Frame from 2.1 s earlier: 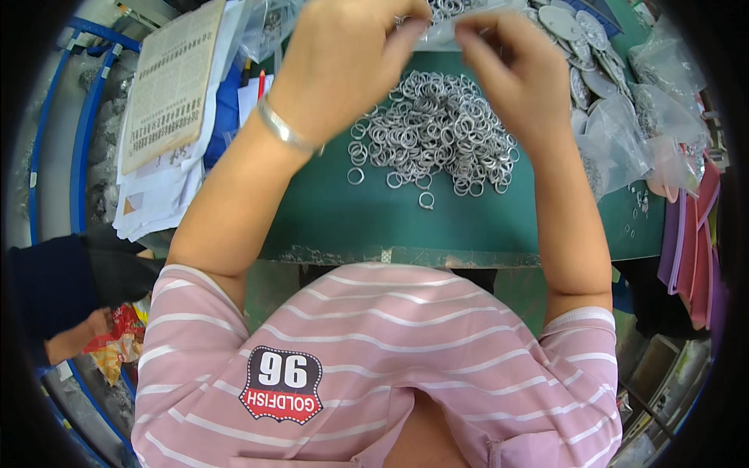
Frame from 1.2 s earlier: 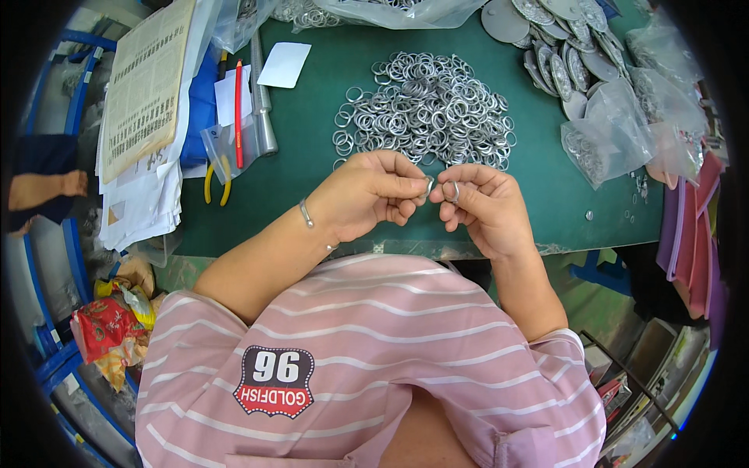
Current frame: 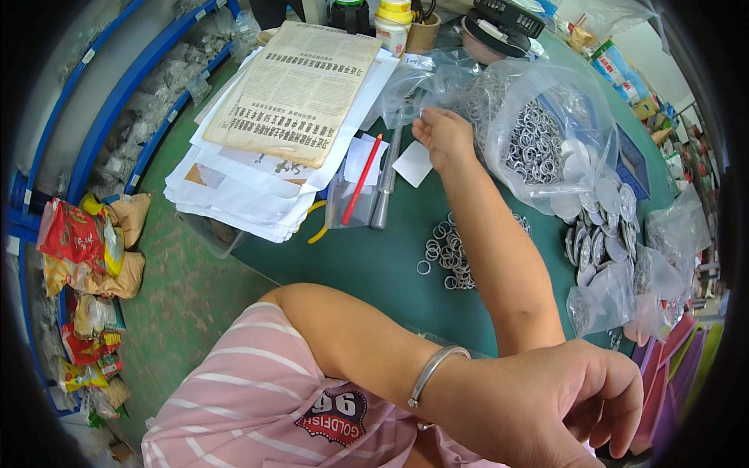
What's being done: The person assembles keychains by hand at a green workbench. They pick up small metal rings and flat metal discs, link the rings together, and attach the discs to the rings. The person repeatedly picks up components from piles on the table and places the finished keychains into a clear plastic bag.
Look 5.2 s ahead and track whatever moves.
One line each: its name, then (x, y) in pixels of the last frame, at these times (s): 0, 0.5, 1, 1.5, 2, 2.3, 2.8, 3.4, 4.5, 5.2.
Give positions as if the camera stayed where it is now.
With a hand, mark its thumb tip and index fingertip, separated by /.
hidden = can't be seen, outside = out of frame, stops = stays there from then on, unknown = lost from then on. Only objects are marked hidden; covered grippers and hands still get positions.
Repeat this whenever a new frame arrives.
small silver metal ring: hidden hidden (472, 312) (472, 312) (486, 316) (493, 319) (501, 314) (574, 236) hidden hidden
small silver metal ring: hidden hidden hidden hidden (476, 293) (475, 288) (491, 305) hidden hidden hidden
small silver metal ring: hidden hidden hidden hidden hidden hidden hidden hidden (495, 309) (586, 207)
right hand: (424, 113)/(421, 108) (437, 258)/(425, 242) (485, 325)/(509, 300) (497, 294)/(507, 280) (483, 315)/(487, 310) (491, 317)/(496, 310) (501, 309)/(505, 300) (567, 232)/(576, 225) (493, 303)/(495, 297) (568, 188)/(573, 186)

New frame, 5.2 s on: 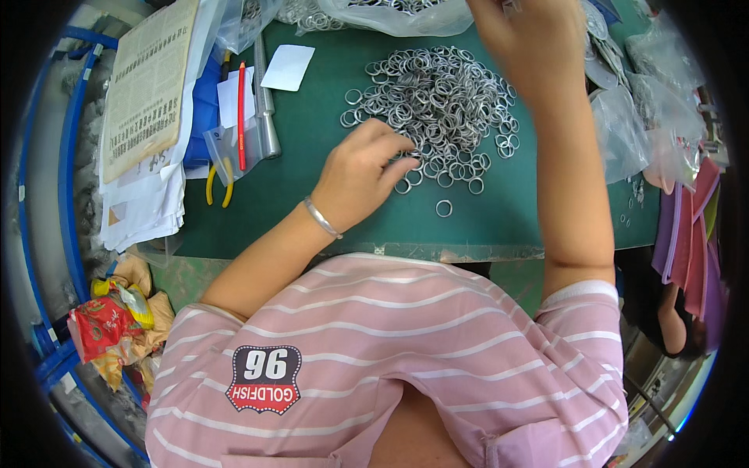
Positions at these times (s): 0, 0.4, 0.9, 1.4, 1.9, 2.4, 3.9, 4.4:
small silver metal ring: (413, 154) (425, 168) (416, 159) hidden hidden hidden hidden hidden
small silver metal ring: hidden (449, 160) (425, 147) hidden hidden hidden hidden hidden
small silver metal ring: hidden hidden hidden hidden (411, 167) (419, 182) hidden hidden
small silver metal ring: hidden hidden hidden hidden (466, 171) (451, 185) hidden hidden
small silver metal ring: hidden hidden hidden hidden hidden hidden (456, 149) outside
left hand: (409, 161)/(407, 148) (421, 165)/(421, 161) (400, 152)/(409, 151) (404, 128)/(397, 107) (408, 170)/(409, 162) (421, 173)/(417, 172) (396, 142)/(396, 134) (395, 137)/(402, 130)
right hand: outside (457, 157)/(455, 150) (441, 135)/(433, 123) (448, 100)/(440, 91) (469, 170)/(468, 163) (448, 177)/(440, 166) (464, 154)/(463, 146) outside

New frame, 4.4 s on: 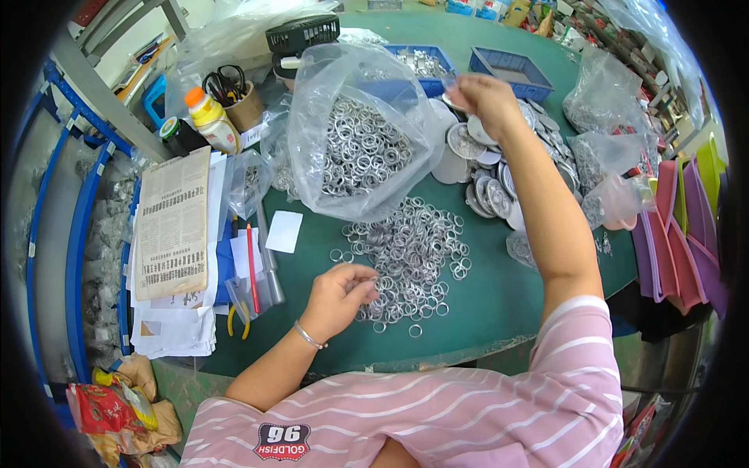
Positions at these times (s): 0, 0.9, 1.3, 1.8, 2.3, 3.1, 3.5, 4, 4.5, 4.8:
small silver metal ring: (374, 282) (399, 295) (373, 240) hidden hidden hidden hidden hidden hidden hidden
small silver metal ring: hidden (438, 275) (404, 238) hidden hidden hidden hidden hidden hidden hidden
small silver metal ring: hidden hidden hidden (346, 254) (365, 280) (373, 253) hidden hidden hidden hidden
small silver metal ring: hidden hidden hidden hidden (394, 259) (397, 231) hidden hidden hidden hidden
small silver metal ring: hidden hidden hidden hidden hidden hidden hidden (361, 266) (376, 287) (360, 278)
small silver metal ring: hidden hidden hidden hidden hidden hidden hidden (400, 270) (387, 288) (368, 287)
left hand: (368, 282)/(373, 276) (394, 297)/(395, 291) (357, 236)/(362, 229) (334, 257)/(337, 245) (359, 277)/(358, 272) (357, 249)/(357, 241) (349, 255)/(350, 246) (359, 270)/(357, 256) (366, 282)/(371, 278) (344, 275)/(350, 269)
right hand: (458, 90)/(456, 88) (441, 277)/(442, 270) (409, 245)/(406, 237) (390, 265)/(378, 261) (405, 266)/(395, 255) (401, 226)/(399, 220) (401, 255)/(398, 249) (405, 270)/(404, 267) (385, 289)/(377, 279) (373, 278)/(367, 270)

